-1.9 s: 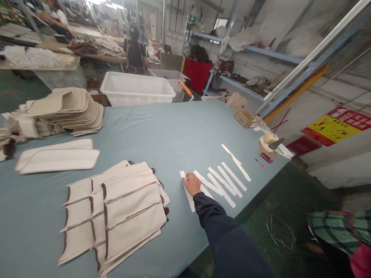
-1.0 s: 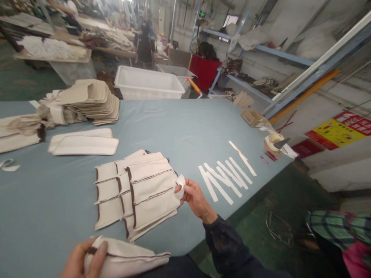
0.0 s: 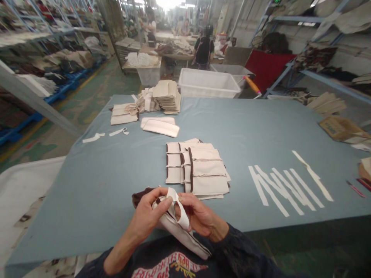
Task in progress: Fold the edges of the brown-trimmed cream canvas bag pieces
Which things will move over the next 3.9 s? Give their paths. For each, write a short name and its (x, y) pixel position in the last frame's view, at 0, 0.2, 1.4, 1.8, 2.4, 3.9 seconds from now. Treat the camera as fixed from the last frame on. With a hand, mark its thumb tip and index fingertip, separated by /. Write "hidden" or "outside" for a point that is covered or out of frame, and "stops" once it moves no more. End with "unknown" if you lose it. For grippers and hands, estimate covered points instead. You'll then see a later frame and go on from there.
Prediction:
white tape strip: (181, 212) (191, 214) (183, 201) (180, 199) (182, 193) (175, 199)
brown-trimmed cream canvas bag piece: (173, 227) (180, 228) (185, 230) (181, 225) (179, 211) (165, 211)
left hand: (171, 197)/(172, 200) (179, 198)/(176, 208) (182, 205)/(178, 214) (176, 202)/(175, 210) (172, 197)/(174, 185) (167, 191)/(167, 203)
right hand: (177, 197)/(177, 208) (184, 200)/(186, 211) (178, 206)/(183, 207) (177, 200)/(181, 204) (182, 189)/(184, 193) (172, 195)/(175, 201)

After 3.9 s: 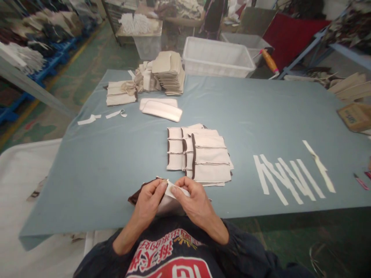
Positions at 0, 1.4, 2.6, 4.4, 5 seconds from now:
white tape strip: (176, 191) (176, 189) (174, 192) (172, 193) (165, 199)
brown-trimmed cream canvas bag piece: (165, 203) (164, 203) (163, 203) (163, 204) (157, 203)
left hand: (167, 182)/(167, 193) (164, 185)/(168, 193) (164, 185)/(166, 194) (164, 191)/(166, 195) (164, 194)/(156, 205)
right hand: (172, 187)/(175, 193) (170, 186)/(175, 192) (169, 190)/(174, 193) (172, 179)/(171, 191) (160, 203)/(161, 198)

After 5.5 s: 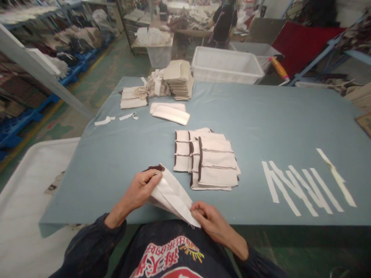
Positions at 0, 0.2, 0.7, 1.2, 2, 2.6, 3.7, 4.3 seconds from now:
white tape strip: (176, 201) (174, 205) (178, 221) (180, 216) (181, 208) (180, 206) (181, 222) (178, 241)
brown-trimmed cream canvas bag piece: (167, 197) (167, 196) (179, 206) (178, 202) (183, 196) (183, 194) (178, 204) (179, 222)
left hand: (162, 175)/(159, 186) (166, 176)/(160, 189) (176, 178)/(165, 196) (171, 176)/(172, 181) (170, 177)/(178, 177) (169, 179)/(178, 176) (171, 187)/(157, 200) (170, 204)/(163, 216)
right hand: (193, 211)/(193, 216) (207, 193)/(207, 190) (165, 194)/(174, 179) (173, 185)/(186, 185) (178, 180)/(182, 184) (181, 178)/(183, 180) (175, 187)/(176, 191) (172, 206)/(180, 209)

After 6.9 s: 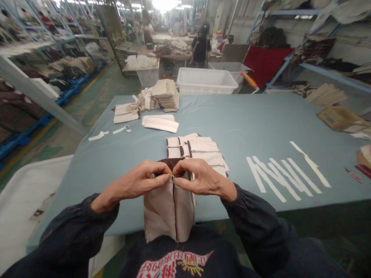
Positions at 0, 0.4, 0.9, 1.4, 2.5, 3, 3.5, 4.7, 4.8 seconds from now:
brown-trimmed cream canvas bag piece: (169, 205) (168, 209) (167, 208) (168, 211) (168, 220) (169, 220) (169, 217) (169, 206) (168, 205)
left hand: (171, 177)/(168, 185) (173, 175)/(168, 185) (173, 173)/(166, 184) (171, 174)/(161, 186) (171, 182)/(159, 192) (173, 181)/(162, 192) (170, 182)/(164, 189) (163, 182)/(170, 185) (161, 179)/(167, 181)
right hand: (174, 180)/(175, 180) (172, 178)/(175, 179) (174, 179)/(174, 178) (172, 180)/(177, 181) (171, 186)/(174, 188) (172, 192)/(174, 188) (170, 189)/(173, 187) (172, 179)/(175, 183) (170, 179)/(172, 184)

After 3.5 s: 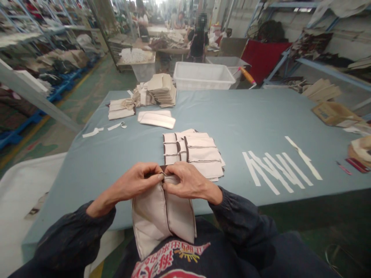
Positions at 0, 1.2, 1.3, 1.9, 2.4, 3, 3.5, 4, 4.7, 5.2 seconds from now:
brown-trimmed cream canvas bag piece: (163, 211) (163, 200) (162, 199) (157, 193) (160, 185) (176, 182) (177, 188) (177, 193) (174, 189) (175, 185)
left hand: (164, 176)/(158, 184) (157, 176)/(164, 179) (154, 173)/(161, 175) (158, 176)/(148, 184) (159, 172)/(142, 182) (151, 171)/(153, 172) (168, 168)/(163, 174) (162, 171)/(156, 178) (158, 173)/(164, 175) (158, 175)/(170, 168)
right hand: (165, 183)/(167, 181) (166, 173)/(169, 177) (165, 173)/(166, 179) (158, 175)/(164, 182) (164, 174)/(166, 173) (167, 168)/(173, 166) (166, 169)/(172, 168) (164, 179)/(172, 172) (164, 179)/(167, 177) (165, 162)/(174, 171)

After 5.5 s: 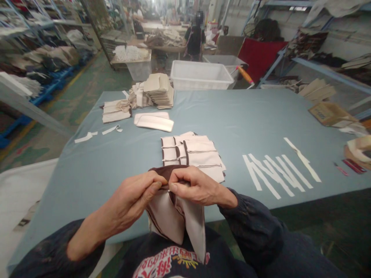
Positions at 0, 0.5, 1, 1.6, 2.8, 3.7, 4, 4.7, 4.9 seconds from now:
brown-trimmed cream canvas bag piece: (177, 211) (175, 210) (168, 211) (157, 211) (164, 209) (165, 208) (164, 210) (163, 206) (164, 207)
left hand: (158, 186)/(165, 192) (169, 187)/(154, 201) (158, 194)/(150, 207) (141, 193)/(131, 207) (160, 189)/(157, 198) (161, 188)/(157, 196) (158, 189)/(154, 198) (153, 193)/(159, 196) (154, 194)/(160, 197)
right hand: (168, 189)/(175, 194) (167, 189)/(172, 192) (175, 191)/(177, 195) (175, 192)/(181, 184) (163, 192)/(166, 192) (165, 187)/(166, 192) (163, 189)/(161, 193) (161, 189)/(162, 192) (164, 186)/(166, 194)

